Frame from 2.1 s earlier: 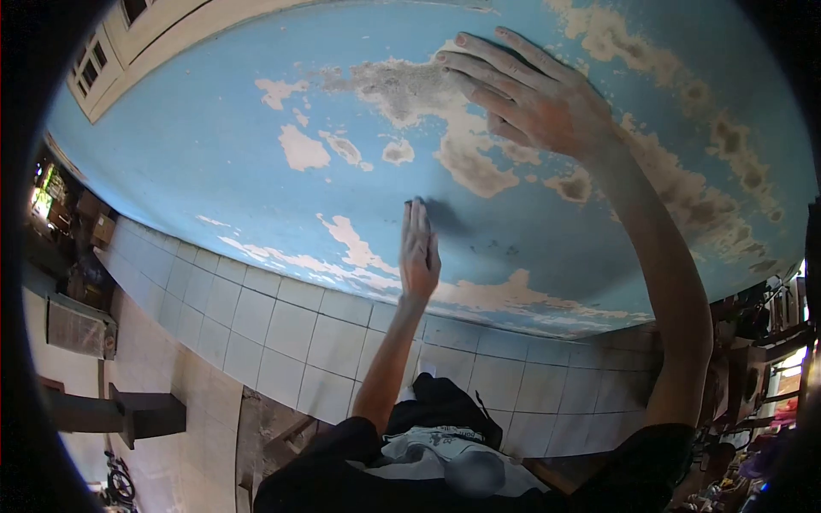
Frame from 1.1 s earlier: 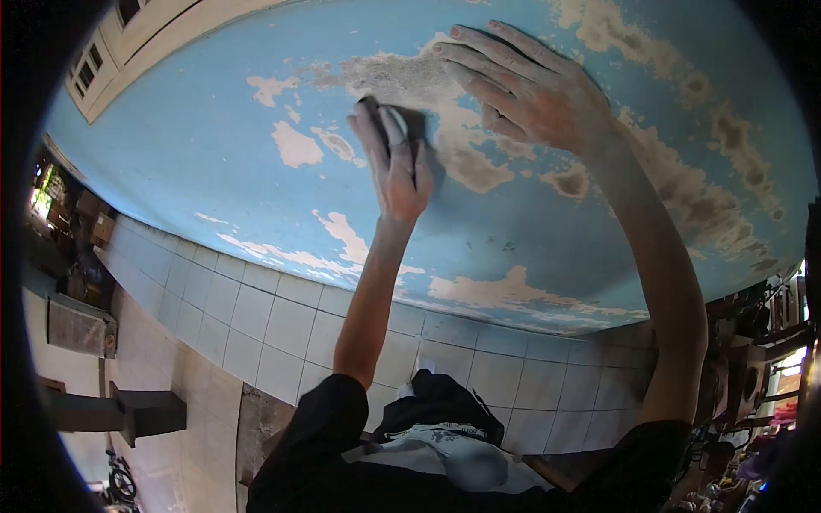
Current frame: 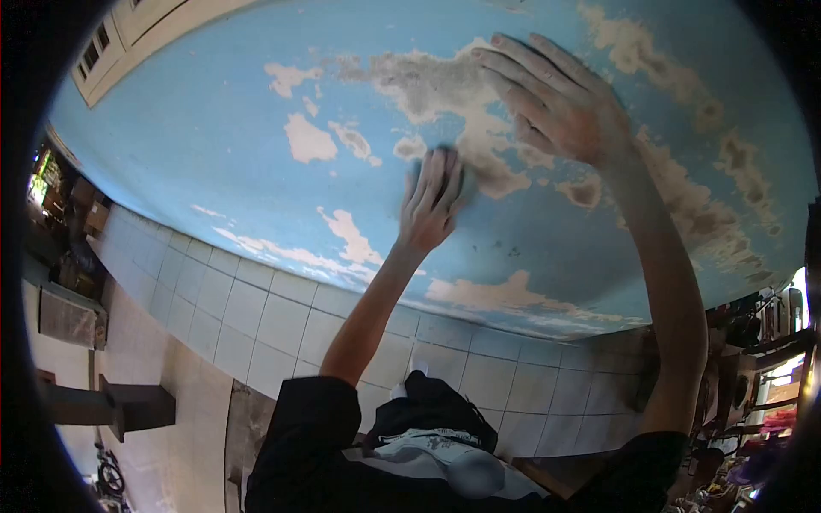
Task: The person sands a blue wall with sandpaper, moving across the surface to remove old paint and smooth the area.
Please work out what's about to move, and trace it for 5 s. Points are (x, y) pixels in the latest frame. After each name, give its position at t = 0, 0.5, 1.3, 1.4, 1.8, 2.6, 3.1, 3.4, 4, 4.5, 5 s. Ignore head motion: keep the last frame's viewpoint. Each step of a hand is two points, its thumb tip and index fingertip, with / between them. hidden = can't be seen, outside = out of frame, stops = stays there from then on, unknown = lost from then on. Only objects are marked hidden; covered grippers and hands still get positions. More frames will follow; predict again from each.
folded gray sandpaper sheet: (440, 173) (363, 159) (432, 148) (429, 134) (407, 122) (405, 163) (391, 131) (379, 95) (397, 127) (399, 166) (372, 125)
left hand: (452, 194)/(454, 160) (383, 182)/(369, 154) (437, 194)/(436, 150) (428, 173)/(431, 127) (424, 163)/(417, 117) (417, 189)/(415, 158) (410, 154)/(373, 123) (406, 125)/(380, 80) (413, 161)/(410, 115) (431, 185)/(410, 146) (406, 141)/(378, 102)
right hand: (514, 102)/(487, 67) (508, 119)/(490, 72) (504, 121)/(491, 75) (504, 122)/(492, 74) (516, 108)/(494, 73) (504, 116)/(492, 74) (505, 121)/(496, 79) (501, 131)/(493, 80) (502, 109)/(474, 57) stops

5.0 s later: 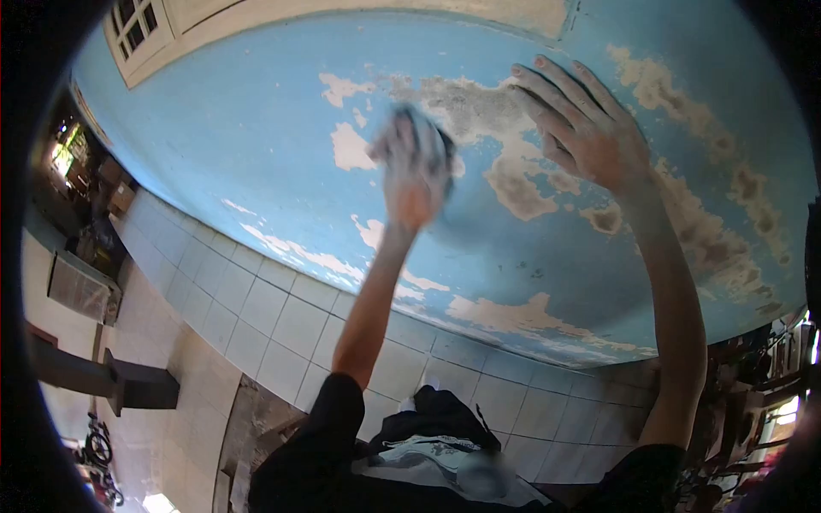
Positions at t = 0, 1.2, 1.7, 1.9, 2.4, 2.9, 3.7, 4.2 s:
folded gray sandpaper sheet: (416, 141) (447, 168) (430, 199) (403, 139) (445, 166) (475, 202) (452, 197) (469, 173)
left hand: (446, 159)/(423, 120) (470, 187)/(455, 149) (450, 216)/(436, 186) (434, 158)/(409, 125) (465, 190)/(456, 151) (490, 225)/(493, 188) (469, 231)/(467, 194) (477, 211)/(486, 171)
right hand: (537, 136)/(515, 92) (547, 121)/(523, 84) (540, 137)/(522, 90) (553, 123)/(527, 87) (550, 118)/(526, 82) (540, 128)/(517, 86) (540, 131)/(518, 86) (544, 140)/(529, 87)

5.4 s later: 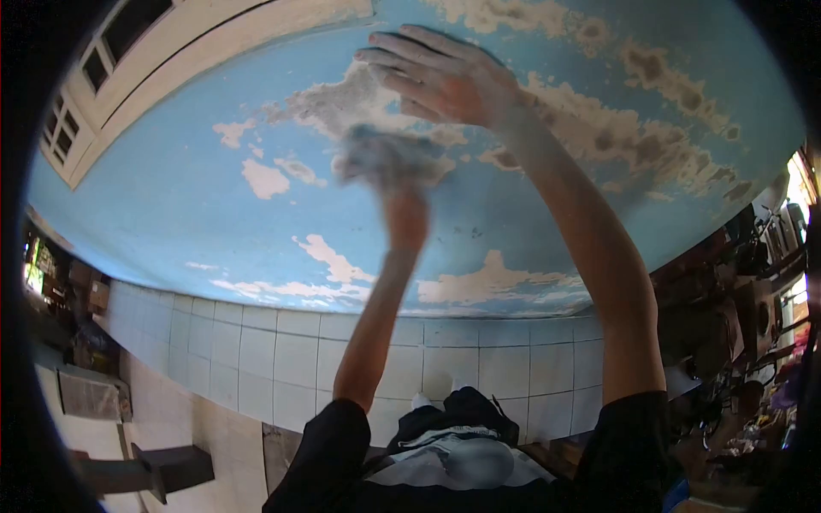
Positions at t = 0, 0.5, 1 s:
folded gray sandpaper sheet: (384, 156) (378, 167) (345, 151)
left hand: (403, 184)/(402, 145) (404, 188)/(377, 158) (380, 170)/(353, 144)
right hand: (398, 102)/(387, 68) (398, 107)/(384, 78) (560, 90)/(550, 59)

